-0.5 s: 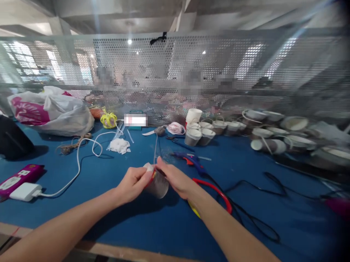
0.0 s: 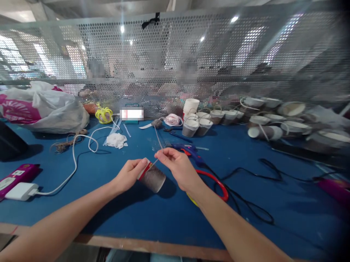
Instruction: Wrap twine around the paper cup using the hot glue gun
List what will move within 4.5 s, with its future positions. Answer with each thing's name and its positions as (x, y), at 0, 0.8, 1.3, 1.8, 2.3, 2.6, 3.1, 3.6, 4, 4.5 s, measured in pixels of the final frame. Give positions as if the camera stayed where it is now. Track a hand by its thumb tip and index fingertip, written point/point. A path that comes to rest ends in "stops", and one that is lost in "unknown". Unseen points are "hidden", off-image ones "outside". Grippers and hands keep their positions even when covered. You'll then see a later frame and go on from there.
twine-wrapped paper cup: (153, 178) (154, 178) (156, 180) (155, 181) (150, 167) (148, 163) (156, 175) (155, 177) (154, 174) (155, 178)
strand of twine: (160, 146) (161, 148) (157, 148) (156, 149) (151, 144) (151, 143) (154, 148) (159, 148) stops
left hand: (148, 160)/(149, 173) (147, 161)/(148, 174) (148, 166)/(141, 182) (147, 167)/(141, 182) (141, 157)/(145, 168) (148, 167)/(151, 163) (152, 182)/(149, 181) (152, 181)/(152, 179) (151, 180)/(153, 180) (151, 178)/(154, 179)
right hand: (156, 154)/(156, 156) (156, 153)/(158, 160) (153, 157)/(157, 165) (152, 158)/(155, 166) (154, 154)/(146, 160) (148, 162)/(148, 155) (151, 158)/(151, 158) (157, 154)/(159, 158) (158, 153)/(160, 157) (156, 153)/(157, 158)

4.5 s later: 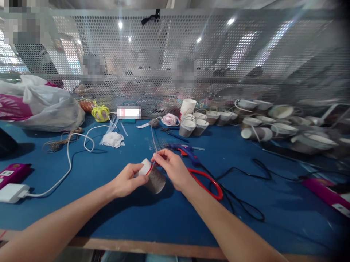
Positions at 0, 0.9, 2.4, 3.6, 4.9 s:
twine-wrapped paper cup: (153, 178) (157, 183) (159, 190) (150, 169) (149, 170)
blue hot glue gun: (187, 151) hidden (160, 147) (176, 162) (177, 169)
strand of twine: (155, 147) (143, 144) (149, 143) stops
left hand: (149, 178)/(151, 180) (153, 182)/(157, 182) (153, 187)/(158, 186) (148, 170)/(151, 168) (147, 171)/(152, 169)
right hand: (154, 154)/(155, 158) (140, 123)/(140, 124) (154, 155)/(150, 155) (170, 171)/(185, 189) (171, 178)/(190, 194)

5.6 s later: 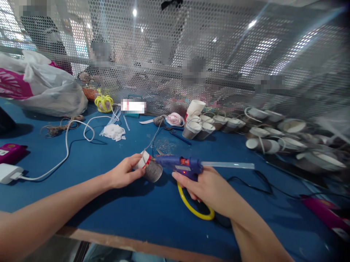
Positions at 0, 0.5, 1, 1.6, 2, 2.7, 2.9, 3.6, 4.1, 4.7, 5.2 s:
blue hot glue gun: (183, 164) (182, 162) (183, 165) (183, 165) (181, 159) (180, 169) (180, 168) (183, 154) (182, 144) (190, 152) (190, 152)
strand of twine: (153, 139) (153, 139) (153, 139) (153, 139) (153, 139) (153, 139) (153, 139) (153, 139) (153, 139) (154, 140) (164, 146)
left hand: (147, 169)/(150, 171) (148, 170)/(149, 173) (147, 170)/(150, 172) (148, 169)/(152, 170) (148, 170)/(149, 174) (147, 169)/(153, 164) (146, 168)/(153, 164) (147, 169)/(152, 168) (145, 169)/(149, 171) (145, 178)/(149, 181) (147, 173)/(151, 172)
right hand: (175, 172)/(192, 195) (174, 169)/(192, 191) (174, 173)/(188, 193) (175, 173)/(187, 192) (172, 167)/(186, 184) (172, 177)/(190, 197) (173, 177)/(186, 195) (176, 162)/(184, 174) (182, 145)/(181, 148) (147, 142)/(143, 150) (166, 138)/(163, 146)

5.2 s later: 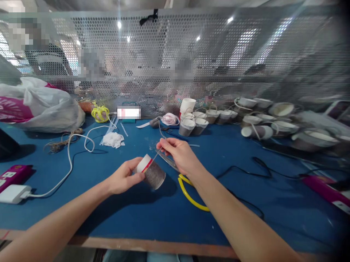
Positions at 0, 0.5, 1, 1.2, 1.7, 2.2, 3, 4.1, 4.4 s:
blue hot glue gun: (183, 149) (183, 149) (183, 149) (183, 149) (183, 149) (183, 149) (183, 149) (181, 145) (184, 132)
strand of twine: (159, 147) (161, 142) (158, 143) (156, 143) (155, 145) (155, 144) (149, 143) stops
left hand: (147, 174)/(151, 173) (146, 176)/(151, 177) (145, 177)/(150, 177) (146, 177)/(151, 179) (146, 176)/(153, 175) (146, 176)/(152, 175) (149, 179)/(150, 170) (143, 163)/(144, 176) (143, 162)/(143, 175)
right hand: (160, 139)/(158, 147) (155, 143)/(155, 151) (151, 148)/(152, 156) (150, 150)/(152, 159) (149, 152)/(153, 161) (148, 149)/(152, 160) (147, 180)/(145, 158) (181, 149)/(183, 145) (180, 142)/(180, 143)

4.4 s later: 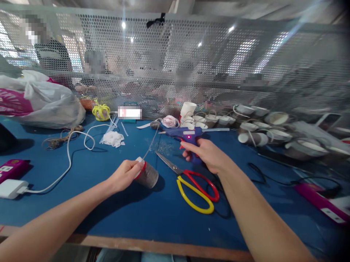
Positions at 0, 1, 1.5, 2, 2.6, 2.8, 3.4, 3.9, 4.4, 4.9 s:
blue hot glue gun: (186, 135) (171, 166) (170, 170) (171, 165) (170, 169) (172, 164) (173, 164) (173, 162) (172, 165) (174, 162)
left hand: (144, 162)/(143, 176) (142, 157)/(146, 168) (143, 157)/(146, 167) (142, 157)/(145, 170) (142, 157)/(147, 168) (142, 159)/(145, 170) (141, 159)/(143, 172) (141, 159)/(144, 172) (142, 159)/(144, 171) (142, 160)/(142, 173)
right hand: (180, 145)/(181, 146) (168, 174)/(165, 175) (169, 175)/(166, 177) (169, 171)/(166, 172) (170, 174)/(165, 174) (171, 171)/(167, 174) (168, 173)/(178, 185) (168, 172)/(177, 183) (168, 173)/(181, 188) (169, 171)/(179, 184)

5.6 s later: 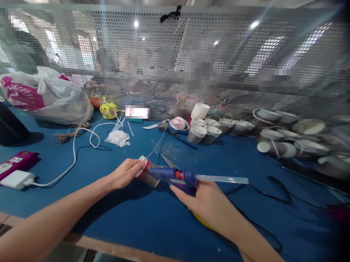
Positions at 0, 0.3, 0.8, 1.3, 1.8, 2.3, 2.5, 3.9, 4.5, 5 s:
twine-wrapped paper cup: (148, 173) (148, 173) (150, 173) (148, 169) (152, 175) (152, 179) (153, 181) (155, 185) (155, 176) (152, 171)
blue hot glue gun: (177, 177) (179, 174) (184, 159) (185, 148) (190, 155) stops
strand of twine: (156, 146) (156, 146) (156, 146) (156, 146) (155, 147) (161, 157) (161, 158) (160, 153) (159, 150) (156, 148)
left hand: (146, 161)/(149, 171) (146, 161)/(149, 172) (146, 162)/(149, 173) (144, 159)/(145, 171) (147, 165)/(138, 179) (148, 164)/(150, 175) (149, 166)/(150, 178) (147, 171)/(140, 184) (145, 169)/(139, 183) (148, 173)/(152, 171)
right hand: (174, 182)/(174, 187) (174, 183)/(182, 194) (178, 169)/(185, 176) (184, 150)/(183, 150) (149, 150)/(146, 159) (162, 150)/(161, 156) (162, 150)/(161, 157) (152, 159)/(158, 169) (160, 151)/(150, 161) (148, 180)/(148, 159)

